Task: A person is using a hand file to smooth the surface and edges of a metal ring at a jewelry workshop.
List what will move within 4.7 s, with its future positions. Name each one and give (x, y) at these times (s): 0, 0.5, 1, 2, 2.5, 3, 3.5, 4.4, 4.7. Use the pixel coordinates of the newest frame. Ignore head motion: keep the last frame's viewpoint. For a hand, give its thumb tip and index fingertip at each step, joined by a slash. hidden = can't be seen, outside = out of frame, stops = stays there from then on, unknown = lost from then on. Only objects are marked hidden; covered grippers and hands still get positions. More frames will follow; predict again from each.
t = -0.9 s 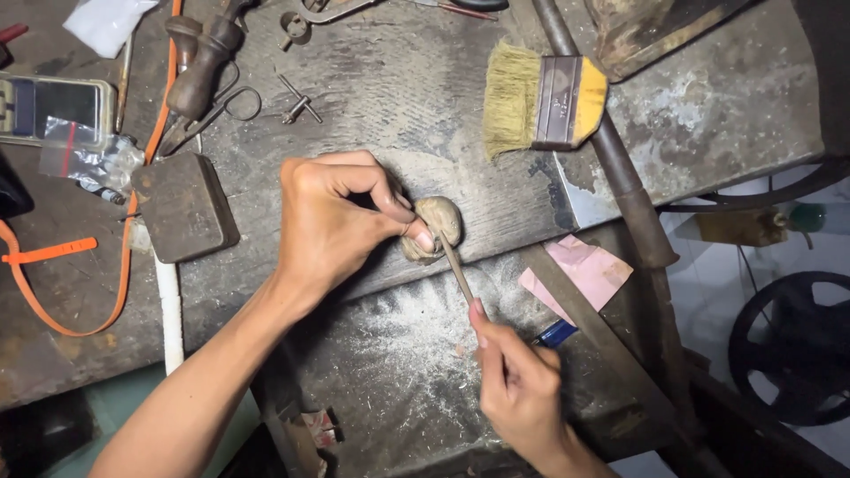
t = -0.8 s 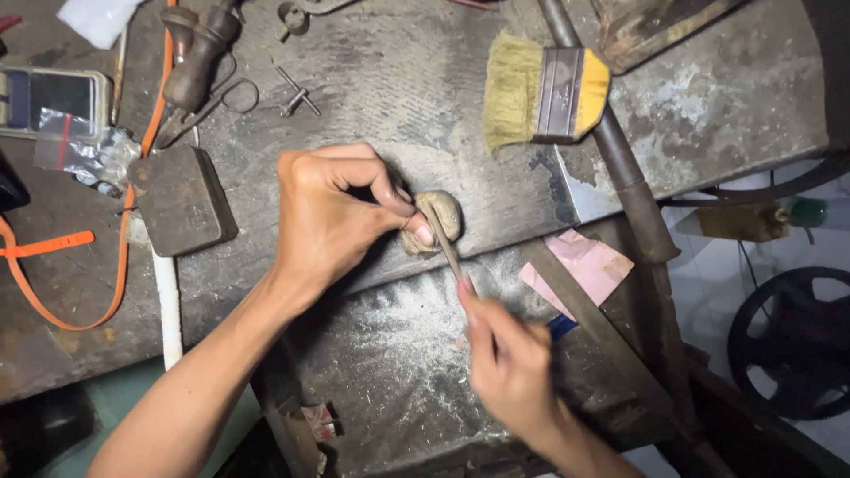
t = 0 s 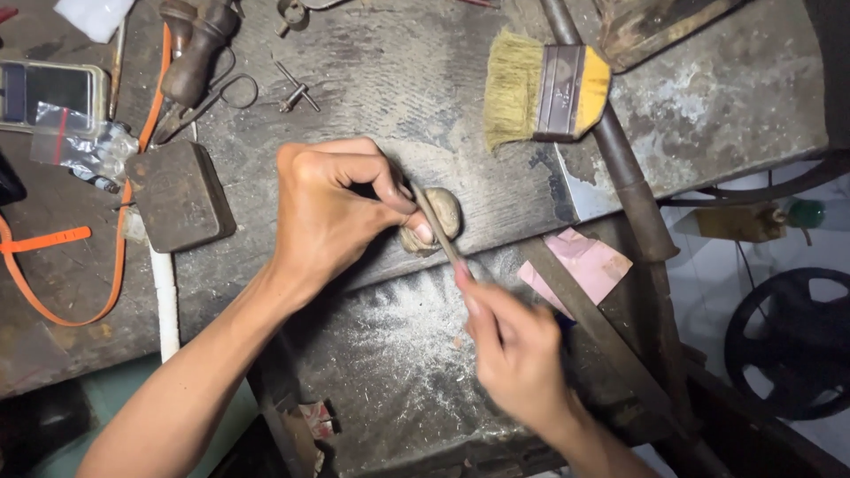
slim metal hand file: (440, 232) (422, 203) (449, 243) (433, 218) (421, 204) (451, 251) (457, 260) (431, 215) (454, 259)
left hand: (442, 206)/(409, 208) (425, 195)/(399, 214) (435, 198)/(402, 209) (425, 186)/(404, 211) (424, 195)/(397, 214) (433, 198)/(399, 211) (427, 194)/(404, 212) (427, 183)/(411, 216) (428, 191)/(405, 218)
right hand: (466, 307)/(455, 278) (465, 277)/(439, 251) (483, 318)/(464, 284) (470, 294)/(448, 255) (463, 279)/(434, 242) (485, 331)/(465, 293) (489, 336)/(469, 307) (450, 292)/(439, 257) (461, 335)/(458, 304)

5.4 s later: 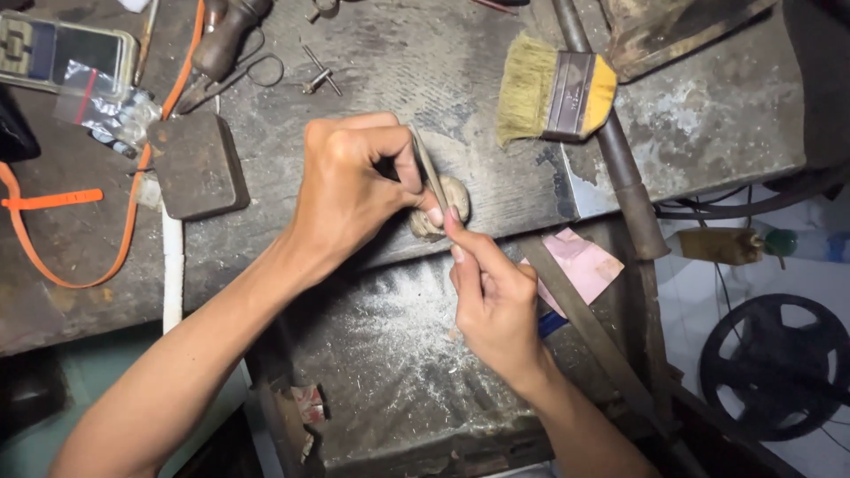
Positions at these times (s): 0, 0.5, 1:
slim metal hand file: (434, 181) (440, 191) (447, 203)
small metal ring: (428, 194) (437, 216) (444, 221)
left hand: (461, 210)/(414, 195) (441, 220)/(439, 210) (439, 218)/(439, 208)
right hand: (462, 252)/(440, 231) (467, 258)/(445, 236) (466, 272)/(458, 239)

